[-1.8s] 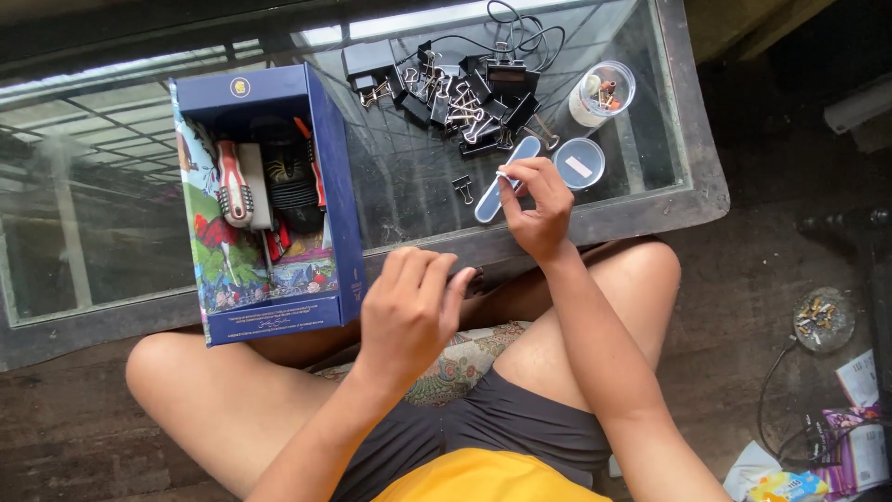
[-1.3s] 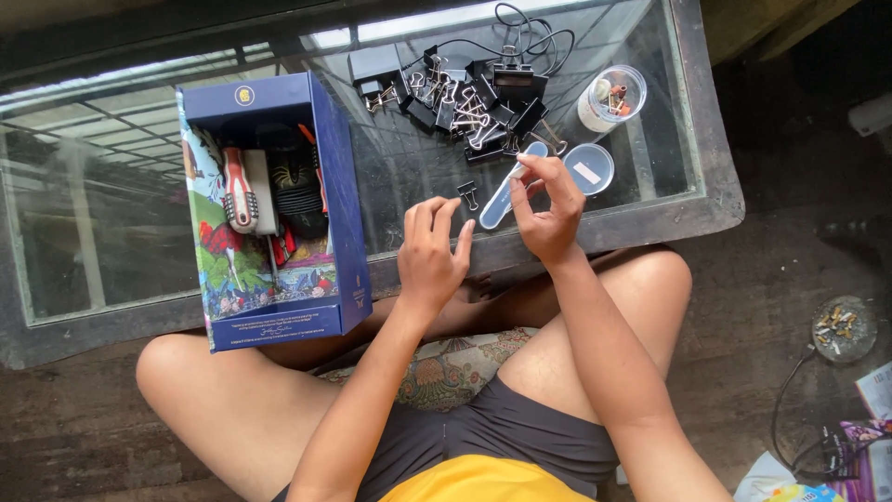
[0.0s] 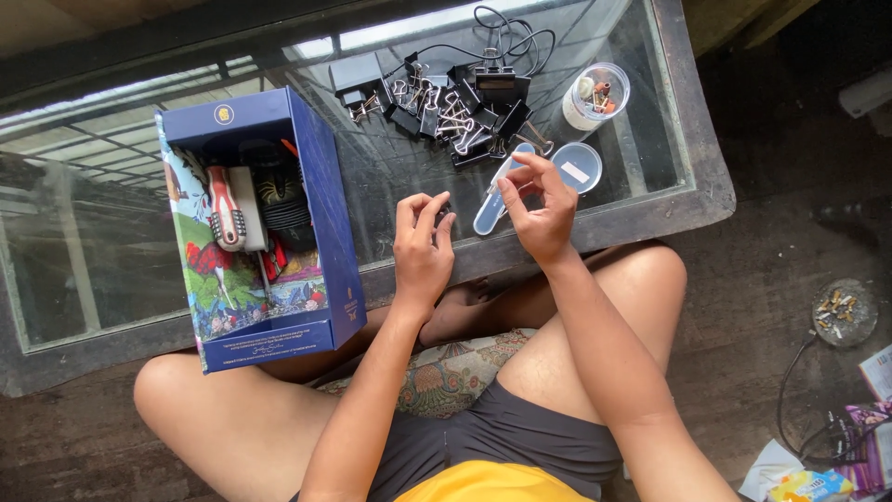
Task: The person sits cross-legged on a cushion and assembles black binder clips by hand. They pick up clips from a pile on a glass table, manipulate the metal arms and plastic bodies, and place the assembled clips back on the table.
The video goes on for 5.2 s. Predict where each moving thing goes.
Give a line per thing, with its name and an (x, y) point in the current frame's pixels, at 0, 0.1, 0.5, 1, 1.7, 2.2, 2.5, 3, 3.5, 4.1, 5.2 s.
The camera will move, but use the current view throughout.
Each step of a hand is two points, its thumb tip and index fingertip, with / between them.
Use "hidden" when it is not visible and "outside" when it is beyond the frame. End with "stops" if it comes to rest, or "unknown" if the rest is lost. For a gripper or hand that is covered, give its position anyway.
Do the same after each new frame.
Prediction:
small black binder clip: (445, 206) (438, 212) (434, 209) (430, 201) (430, 195) (428, 202) (425, 206) (432, 207) (439, 204) (416, 206) (415, 202)
small white plastic piece: (498, 185) (493, 187) (484, 193) (465, 216) (452, 214) stops
left hand: (449, 212)/(446, 192) (445, 211)/(443, 193) (438, 207)/(431, 191) (437, 206)/(418, 188) (436, 202)/(417, 187) (429, 205)/(412, 192) (432, 206)/(415, 194) (437, 210)/(430, 197) (437, 199)/(437, 188) (429, 214)/(410, 198) (424, 212)/(401, 186)
right hand: (501, 178)/(512, 156) (495, 181)/(502, 160) (489, 186)/(490, 172) (474, 200)/(472, 199) (464, 203)/(460, 200) (501, 203)/(497, 188) (524, 230)/(512, 211) (571, 160)/(562, 154) (579, 98)/(584, 74) (435, 228)/(428, 218) (430, 222)/(417, 206)

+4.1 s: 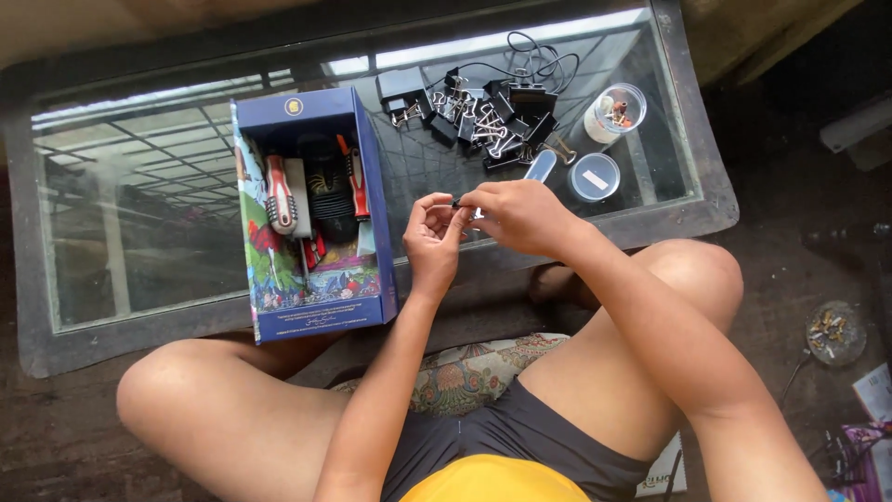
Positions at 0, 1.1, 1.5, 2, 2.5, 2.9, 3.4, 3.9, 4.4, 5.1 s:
right hand: (473, 223)/(469, 212) (470, 216)/(459, 201) (469, 217)/(465, 204) (469, 217)/(462, 203) (467, 219)/(462, 202) (470, 217)/(463, 205) (480, 214)/(468, 208) (469, 199)/(471, 199) (469, 186)/(472, 190) (478, 177)/(472, 185)

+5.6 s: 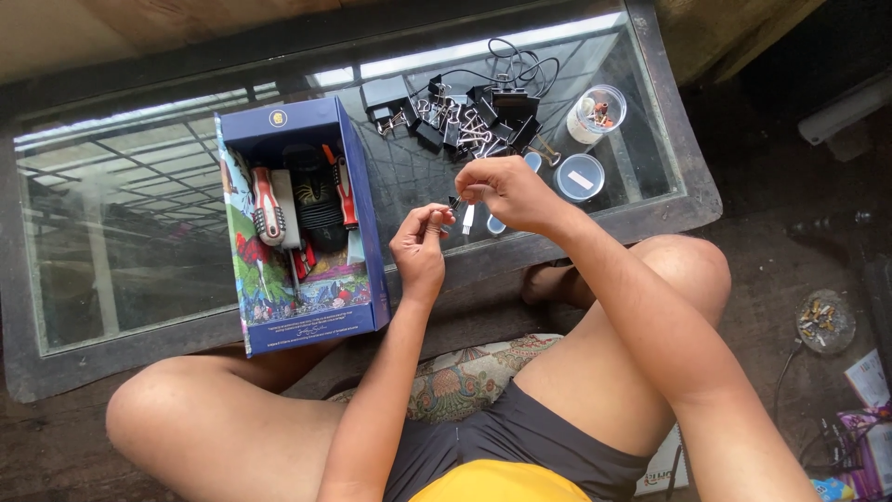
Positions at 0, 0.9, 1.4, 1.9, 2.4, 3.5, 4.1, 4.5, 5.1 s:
small black binder clip: (453, 202) (456, 210) (460, 211) (458, 210) (455, 207) (444, 207) (443, 207) (445, 207) (425, 202)
long translucent blue case: (514, 192) (514, 192) (514, 192) (514, 192) (514, 192) (512, 202) (517, 203) (524, 198) (535, 184)
left hand: (437, 209)/(448, 208) (448, 212)/(446, 211) (453, 212)/(452, 209) (451, 214)/(450, 213) (456, 211)/(452, 213) (436, 208)/(440, 208) (437, 208)/(438, 209) (437, 209)/(438, 209) (421, 206)/(423, 205)
right hand: (466, 187)/(458, 198) (456, 199)/(452, 206) (456, 199)/(452, 201) (458, 202)/(454, 200) (486, 147)/(485, 144) (513, 168)/(518, 160) (517, 169)/(528, 168) (526, 155)/(534, 154) (497, 145)/(496, 132)

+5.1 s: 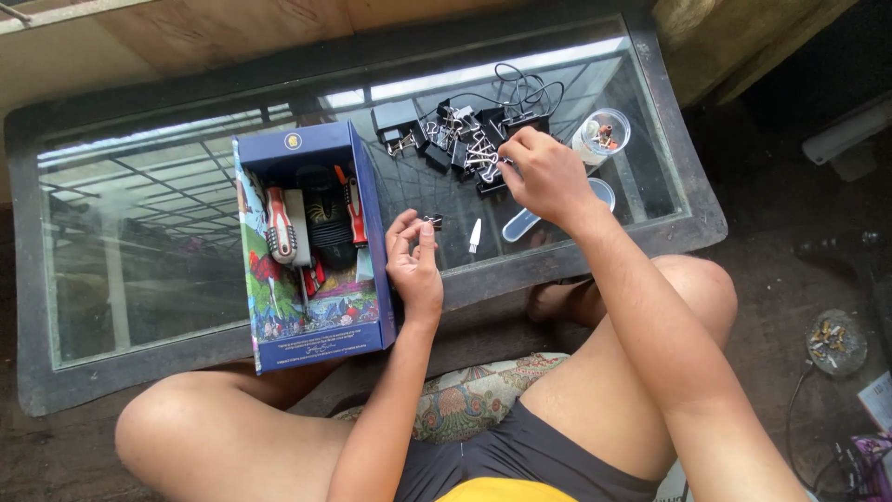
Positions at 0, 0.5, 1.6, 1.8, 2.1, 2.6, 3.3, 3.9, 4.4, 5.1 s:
small black binder clip: (432, 222) (394, 203) (405, 225) (401, 214) (404, 209) (402, 198) (406, 195) hidden hidden hidden
blue cardboard box of tools: (312, 244) (273, 239) (238, 230) stops
pile of black binder clips: (466, 144) (468, 142) (456, 132) (454, 124) (461, 128) (462, 142) (458, 146) (451, 155) stops
left hand: (428, 225)/(429, 224) (387, 208)/(388, 207) (402, 229)/(404, 228) (402, 222)/(405, 222) (403, 217)/(409, 216) (399, 202)/(399, 201) (408, 202)/(392, 187) (409, 199)/(389, 178) stops
right hand: (502, 166)/(501, 154) (521, 149)/(518, 138) (473, 182)/(464, 148) (470, 185)/(462, 147) (461, 202)/(452, 163) (459, 224)/(441, 191) (446, 204)/(444, 158) (449, 222)/(433, 179) (461, 214)/(447, 173) (476, 219)/(466, 171)

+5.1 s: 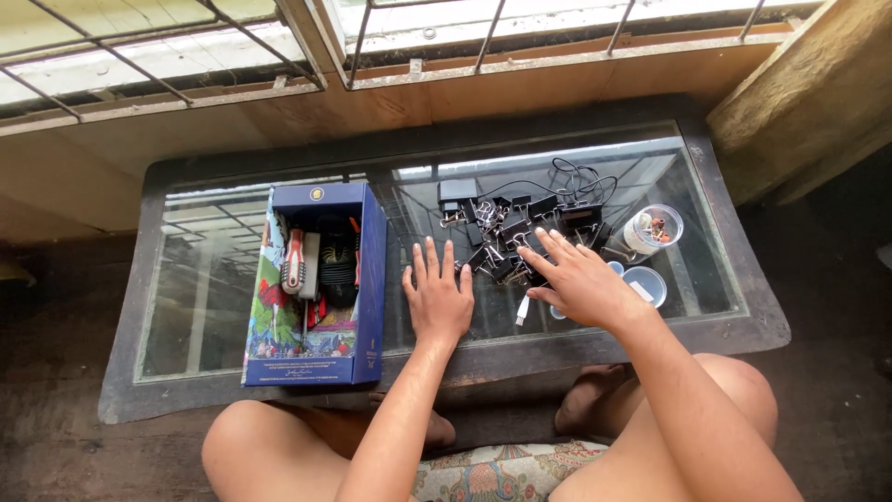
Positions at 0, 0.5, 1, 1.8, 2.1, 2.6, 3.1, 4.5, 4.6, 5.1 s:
left hand: (467, 269)/(450, 245) (471, 271)/(453, 238) (474, 273)/(458, 240) (473, 270)/(459, 240) (473, 269)/(457, 240) (474, 270)/(458, 239) (473, 270)/(459, 240) (460, 265)/(457, 265) stops
right hand: (527, 295)/(521, 249) (524, 294)/(513, 249) (538, 303)/(527, 255) (524, 296)/(512, 249) (530, 294)/(519, 248) (543, 277)/(536, 239) (546, 274)/(539, 237) (535, 279)/(533, 261) stops

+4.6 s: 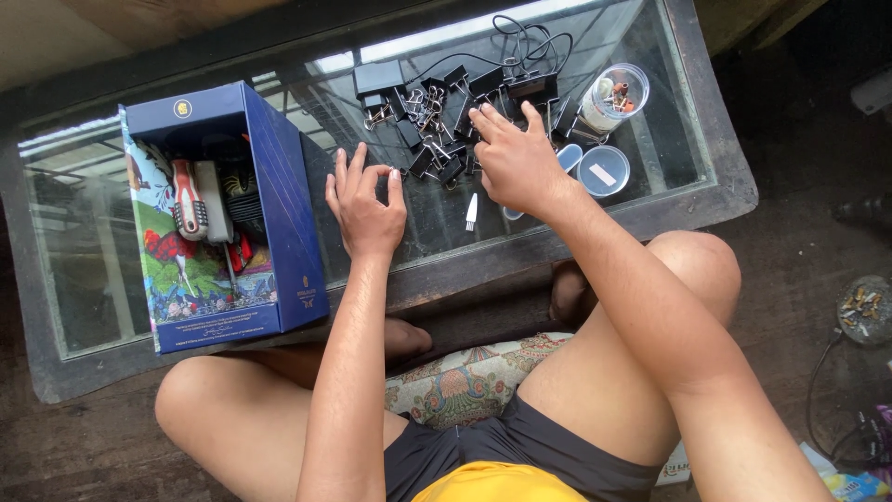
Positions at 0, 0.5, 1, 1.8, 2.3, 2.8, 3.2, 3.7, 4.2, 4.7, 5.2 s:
small black binder clip: hidden hidden hidden (386, 191) (412, 252) (399, 245) (400, 241) (405, 248) (393, 230) stops
small black binder clip: hidden hidden hidden (467, 196) (427, 248) (410, 246) (409, 246) (419, 234) (418, 234) (413, 247) (422, 248)
left hand: (395, 173)/(393, 173) (395, 173)/(393, 173) (394, 175)/(394, 178) (378, 194)/(378, 194) (406, 259)/(407, 257) (394, 255)/(394, 255) (393, 255)/(384, 230) (410, 245)/(409, 238) (418, 258)/(405, 244) (417, 257)/(412, 247) (426, 258)/(423, 256)
right hand: (489, 168)/(481, 154) (484, 169)/(477, 156) (477, 175)/(494, 175) (470, 199)/(464, 187) (438, 247)/(428, 233) (424, 243)/(414, 233) (424, 247)/(415, 237) (431, 236)/(427, 226) (431, 232)/(424, 222) (426, 245)/(420, 245) (428, 253)/(428, 251)

